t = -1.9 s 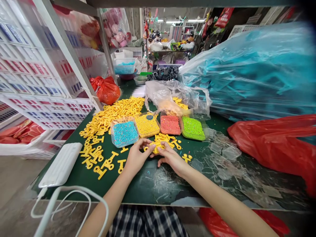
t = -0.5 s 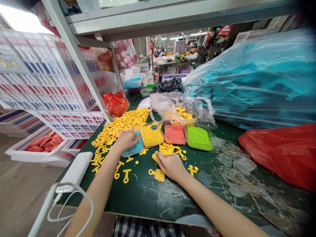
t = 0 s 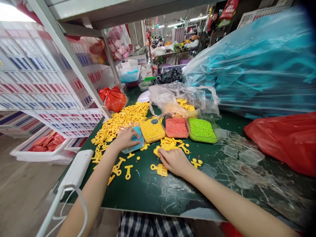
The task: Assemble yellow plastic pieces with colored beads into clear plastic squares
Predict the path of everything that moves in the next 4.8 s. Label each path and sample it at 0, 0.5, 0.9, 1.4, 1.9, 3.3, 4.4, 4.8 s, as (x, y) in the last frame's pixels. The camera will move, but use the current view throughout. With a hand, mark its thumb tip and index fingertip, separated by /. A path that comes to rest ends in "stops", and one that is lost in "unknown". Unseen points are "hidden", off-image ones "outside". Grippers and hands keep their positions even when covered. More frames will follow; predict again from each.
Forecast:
left hand: (140, 142)/(139, 140) (154, 147)/(153, 147) (164, 164)/(166, 167) (167, 165)/(170, 166) (166, 161)/(169, 164) (160, 152)/(163, 152) (162, 133)/(160, 133) (164, 166)/(166, 164)
right hand: (161, 155)/(161, 155) (162, 168)/(167, 163) (164, 177)/(167, 164) (167, 176)/(169, 166) stops

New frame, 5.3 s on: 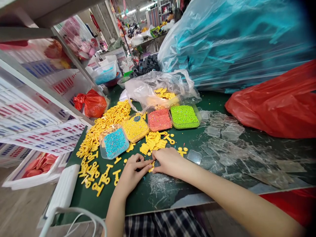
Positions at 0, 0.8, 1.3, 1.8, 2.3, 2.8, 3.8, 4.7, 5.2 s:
left hand: (151, 165)/(154, 160) (152, 165)/(153, 165) (148, 162)/(150, 162) (146, 162)/(148, 161) (145, 162)/(148, 162) (144, 151)/(146, 151) (159, 122)/(159, 124) (164, 120)/(160, 120) (161, 115)/(158, 118)
right hand: (153, 172)/(155, 161) (166, 169)/(164, 162) (163, 163)/(162, 162) (163, 162)/(162, 165) (152, 164)/(152, 166) (150, 159)/(153, 159) (146, 167)/(146, 168) (145, 167)/(147, 167) (148, 163)/(151, 163)

